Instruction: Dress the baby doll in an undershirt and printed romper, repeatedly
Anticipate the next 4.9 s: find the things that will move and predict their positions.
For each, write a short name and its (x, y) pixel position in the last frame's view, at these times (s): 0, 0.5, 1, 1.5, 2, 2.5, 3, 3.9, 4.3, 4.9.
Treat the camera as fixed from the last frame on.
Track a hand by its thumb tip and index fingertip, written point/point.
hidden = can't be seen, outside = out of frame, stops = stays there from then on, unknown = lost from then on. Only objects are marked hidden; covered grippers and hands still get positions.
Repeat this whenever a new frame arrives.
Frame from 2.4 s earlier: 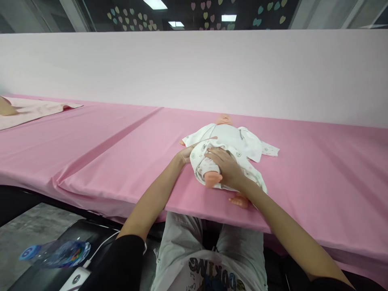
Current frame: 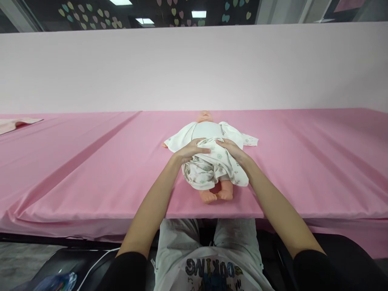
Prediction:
left hand: (213, 150)/(214, 144) (208, 144)/(205, 139) (212, 155)/(214, 143) (208, 141)/(207, 138) (212, 148)/(214, 147) (210, 153)/(214, 143) (210, 150)/(213, 143) (212, 149)/(214, 144) (208, 145)/(212, 138) (207, 157)/(213, 139)
right hand: (214, 141)/(211, 143) (217, 142)/(216, 144) (214, 150)/(211, 144) (210, 153)/(207, 147) (207, 152)/(205, 145) (209, 150)/(206, 145) (209, 150)/(206, 145) (212, 144)/(210, 144) (210, 154)/(205, 145) (211, 153)/(206, 145)

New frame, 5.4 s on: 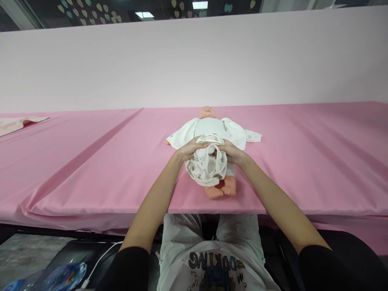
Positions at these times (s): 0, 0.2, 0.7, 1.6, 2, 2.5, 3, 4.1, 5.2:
left hand: (211, 146)/(215, 136) (210, 149)/(215, 135) (210, 154)/(218, 136) (208, 157)/(217, 137) (209, 155)/(217, 136) (204, 151)/(216, 136) (208, 152)/(215, 136) (208, 156)/(215, 131) (209, 147)/(213, 130)
right hand: (211, 149)/(209, 143) (210, 147)/(214, 147) (211, 151)/(209, 148) (213, 155)/(206, 144) (214, 157)/(208, 146) (216, 151)/(216, 145) (214, 151)/(216, 148) (213, 145)/(212, 136) (213, 150)/(210, 137)

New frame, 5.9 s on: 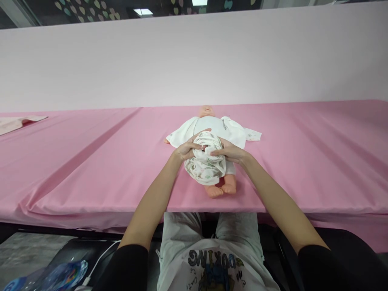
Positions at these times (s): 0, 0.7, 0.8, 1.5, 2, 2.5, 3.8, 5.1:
white printed baby pants: (206, 159) (207, 159) (207, 159) (207, 160) (207, 160) (205, 160) (218, 165) (220, 162)
left hand: (203, 149)/(209, 130) (208, 151)/(212, 131) (209, 151)/(213, 131) (209, 154)/(214, 130) (211, 154)/(216, 133) (211, 152)/(217, 132) (223, 161)/(252, 151) (229, 148)/(239, 145)
right hand: (211, 155)/(206, 138) (219, 149)/(211, 142) (219, 147)/(211, 142) (216, 159)/(207, 139) (230, 147)/(233, 152) (228, 194)/(223, 177) (229, 159)/(234, 153) (229, 159)/(235, 158)

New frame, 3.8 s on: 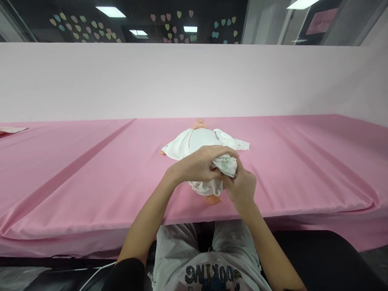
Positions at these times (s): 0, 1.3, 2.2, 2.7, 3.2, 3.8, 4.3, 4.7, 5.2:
left hand: (217, 170)/(242, 161) (222, 158)/(231, 156) (222, 161)/(221, 164) (208, 175)/(220, 166) (217, 173)/(223, 163) (199, 149)/(202, 152) (194, 148)/(193, 150) (197, 150)/(189, 158) (199, 153)/(197, 156)
right hand: (223, 169)/(227, 162) (223, 168)/(228, 167) (227, 164)/(225, 168) (228, 178)/(222, 170) (232, 173)/(229, 161) (233, 147)/(235, 151) (222, 144)/(230, 152) (221, 149)/(226, 153) (214, 158)/(212, 158)

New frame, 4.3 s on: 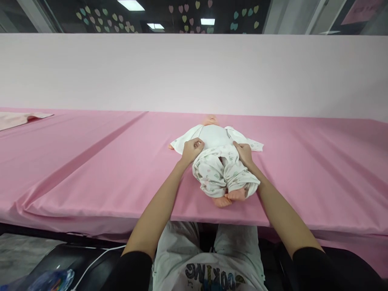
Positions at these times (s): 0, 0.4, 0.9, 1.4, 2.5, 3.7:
white printed baby pants: (222, 170) (222, 171) (222, 172) (220, 167) (222, 162) (221, 169)
left hand: (203, 144)/(203, 147) (207, 147)/(198, 154) (208, 150)/(206, 153) (201, 146)/(198, 147) (198, 134)/(198, 142) (204, 137)/(205, 138)
right hand: (234, 143)/(241, 152) (233, 148)/(238, 153) (224, 157)/(222, 157) (228, 146)/(233, 148) (234, 136)/(235, 140) (234, 139)/(235, 141)

